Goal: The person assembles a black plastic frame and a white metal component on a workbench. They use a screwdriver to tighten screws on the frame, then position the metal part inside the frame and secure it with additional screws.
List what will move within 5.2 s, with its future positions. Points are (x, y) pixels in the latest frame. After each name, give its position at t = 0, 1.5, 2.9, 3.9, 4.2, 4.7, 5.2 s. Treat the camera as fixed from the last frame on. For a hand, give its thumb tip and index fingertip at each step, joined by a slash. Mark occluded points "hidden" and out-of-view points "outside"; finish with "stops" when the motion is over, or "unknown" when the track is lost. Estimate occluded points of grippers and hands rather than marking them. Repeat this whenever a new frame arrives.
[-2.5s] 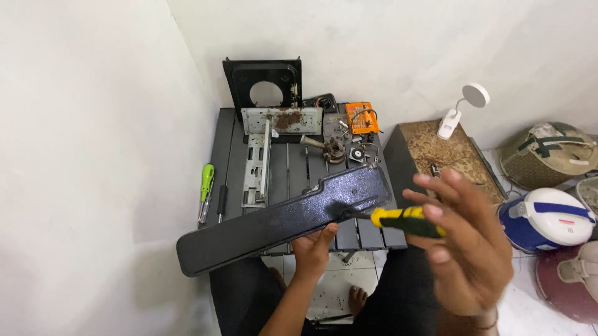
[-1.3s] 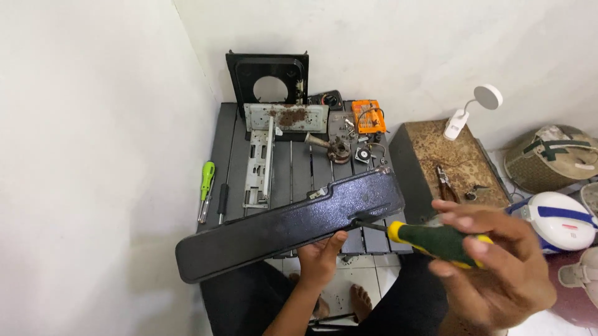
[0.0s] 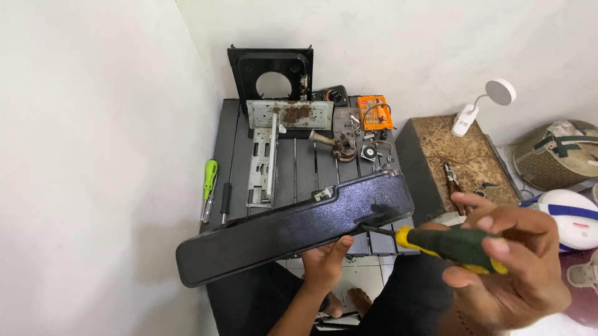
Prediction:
black stove frame: (297, 229) (296, 228) (294, 230) (293, 230) (293, 230) (295, 231) (298, 216)
yellow and dark green screwdriver: (437, 245) (442, 249) (453, 257) (479, 254) (478, 245) (485, 245) (488, 209)
left hand: (348, 237)/(342, 228) (350, 236)/(343, 226) (350, 234)/(345, 236) (351, 233)/(338, 213) (353, 233)/(343, 218) (352, 233)/(340, 215) (347, 224)/(325, 195)
right hand: (454, 273)/(490, 242) (461, 265)/(473, 236) (440, 242)/(450, 225) (444, 237)/(455, 215) (445, 231)/(458, 209) (452, 231)/(467, 202) (509, 224)/(528, 216)

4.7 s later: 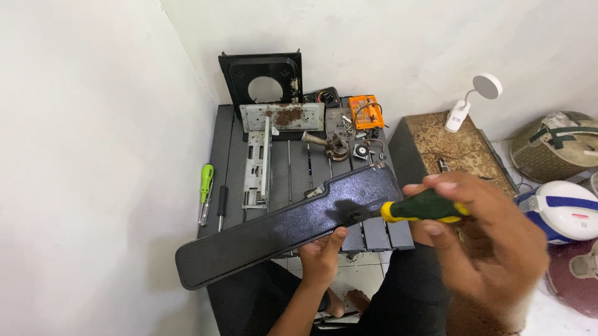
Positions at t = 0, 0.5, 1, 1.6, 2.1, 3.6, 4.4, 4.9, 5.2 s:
black stove frame: (288, 229) (290, 214) (285, 204) (286, 195) (294, 191) (306, 267) (301, 275) (302, 280) (302, 281)
yellow and dark green screwdriver: (414, 208) (472, 196) (407, 193) (386, 186) (344, 191) stops
left hand: (344, 229)/(332, 212) (337, 220)/(316, 193) (328, 206)/(307, 182) (307, 199)/(313, 211) (308, 236)/(299, 213) (184, 322)/(234, 296) (231, 327)/(224, 295) (246, 329)/(232, 296) (248, 331)/(232, 298)
right hand: (428, 217)/(440, 189) (496, 215)/(514, 206) (402, 203)/(417, 202) (382, 200)/(394, 196) (354, 181)/(362, 201) (400, 276)/(358, 229) (345, 170)/(341, 172) (257, 171)/(270, 182) (268, 171)/(269, 178)

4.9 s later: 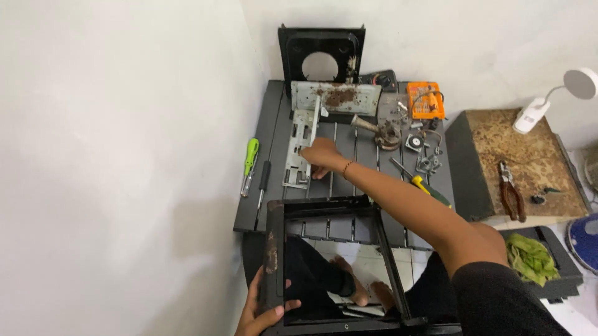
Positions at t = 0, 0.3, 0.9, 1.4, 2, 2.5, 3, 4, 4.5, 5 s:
black stove frame: (336, 266) (336, 267) (330, 222) (335, 200) (326, 199) (322, 201) (323, 203) (323, 196) stops
white slotted metal bracket: (302, 145) (301, 144) (372, 160) (453, 205) (423, 219) (409, 214) (407, 205) stops
black-handled screwdriver: (263, 181) (263, 181) (263, 181) (263, 181) (263, 181) (263, 181) (263, 181) (263, 181) (263, 181) (252, 191)
left hand: (279, 303)/(266, 269) (280, 304)/(265, 271) (278, 243)/(266, 219) (273, 211)/(265, 198) (264, 214)/(258, 202) (259, 212)/(259, 203) (278, 252)/(255, 202) (290, 253)/(254, 209) (288, 239)/(252, 204) (289, 241)/(251, 207)
right hand: (302, 151)/(313, 164) (313, 152)/(313, 159) (382, 173)/(376, 174) (459, 222)/(449, 217) (435, 234)/(448, 245) (422, 230)/(433, 234) (310, 186)/(315, 164) (263, 164)/(276, 153) (259, 155)/(259, 138) (247, 178)/(260, 171)

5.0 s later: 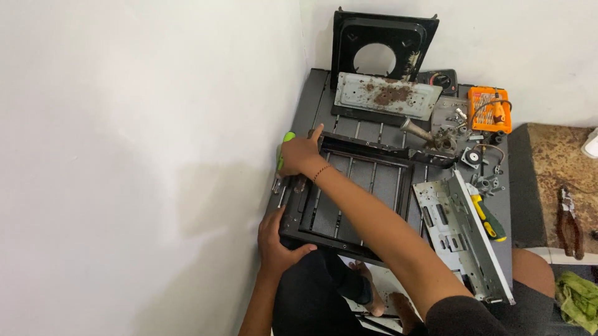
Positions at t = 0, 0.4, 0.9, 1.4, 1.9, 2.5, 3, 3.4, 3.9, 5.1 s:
black-handled screwdriver: (284, 189) (290, 175) (304, 103) (292, 116) (297, 108) stops
left hand: (319, 249)/(282, 206) (315, 246)/(282, 207) (315, 245)/(282, 206) (315, 247)/(281, 206) (313, 244)/(281, 205) (265, 230)/(276, 198) (285, 186)/(286, 173) (332, 147)/(330, 123) (327, 138)/(321, 124) (328, 144)/(327, 133)
right hand: (280, 174)/(294, 169) (288, 157)/(288, 158) (307, 86)/(312, 79) (300, 95)/(298, 101) (299, 101)/(312, 106) (297, 145)/(321, 143) (312, 178)/(316, 164) (287, 255)/(291, 242) (282, 231)/(280, 234) (289, 235)/(271, 251)

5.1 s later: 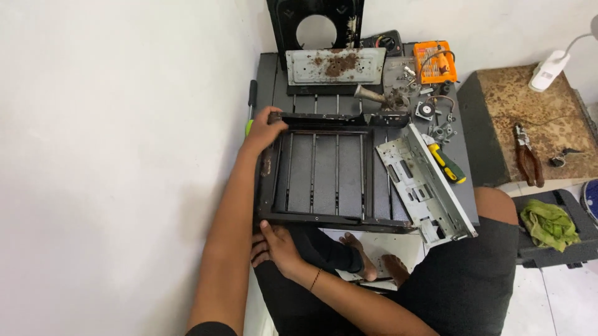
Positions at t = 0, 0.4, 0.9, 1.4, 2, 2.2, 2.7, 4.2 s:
black stove frame: (332, 171) (332, 168) (329, 170) (330, 166) (332, 165) (331, 165) (322, 166) (316, 165)
left hand: (285, 125)/(284, 115) (285, 124)/(283, 117) (283, 127)/(280, 122) (286, 119)/(277, 108) (282, 115)/(276, 114) (285, 114)/(272, 104) (258, 230)/(244, 222) (227, 203)/(247, 183)
right hand: (262, 221)/(249, 241) (263, 216)/(249, 236) (260, 213)/(237, 228) (263, 240)/(272, 240) (261, 215)/(254, 186) (263, 215)/(255, 185) (266, 161)/(275, 139) (247, 119)/(261, 107)

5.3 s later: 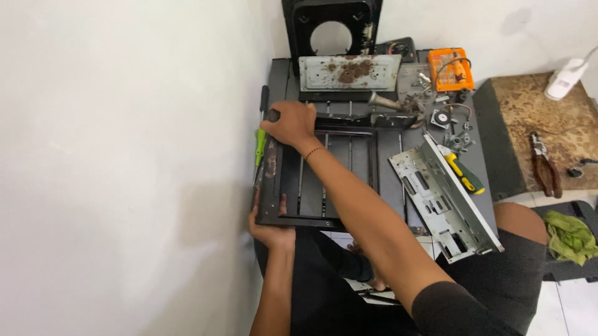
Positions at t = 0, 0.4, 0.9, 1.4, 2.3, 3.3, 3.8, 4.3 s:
black stove frame: (329, 171) (331, 172) (330, 172) (334, 177) (332, 174) (340, 177) stops
white slotted metal bracket: (444, 199) (444, 199) (444, 199) (444, 199) (444, 199) (474, 194) (440, 179) (441, 176)
left hand: (253, 206)/(257, 191) (244, 209)/(258, 196) (263, 197)/(251, 185) (288, 132)/(287, 116) (302, 127)/(288, 113) (411, 234)/(405, 216) (455, 184)/(430, 173) (446, 175)/(398, 164)
right hand: (263, 120)/(275, 124) (262, 125)/(272, 128) (275, 126)/(273, 108) (276, 233)/(277, 199) (401, 207)/(415, 188) (470, 220)/(453, 213) (443, 205)/(429, 212) (447, 188)/(435, 169)

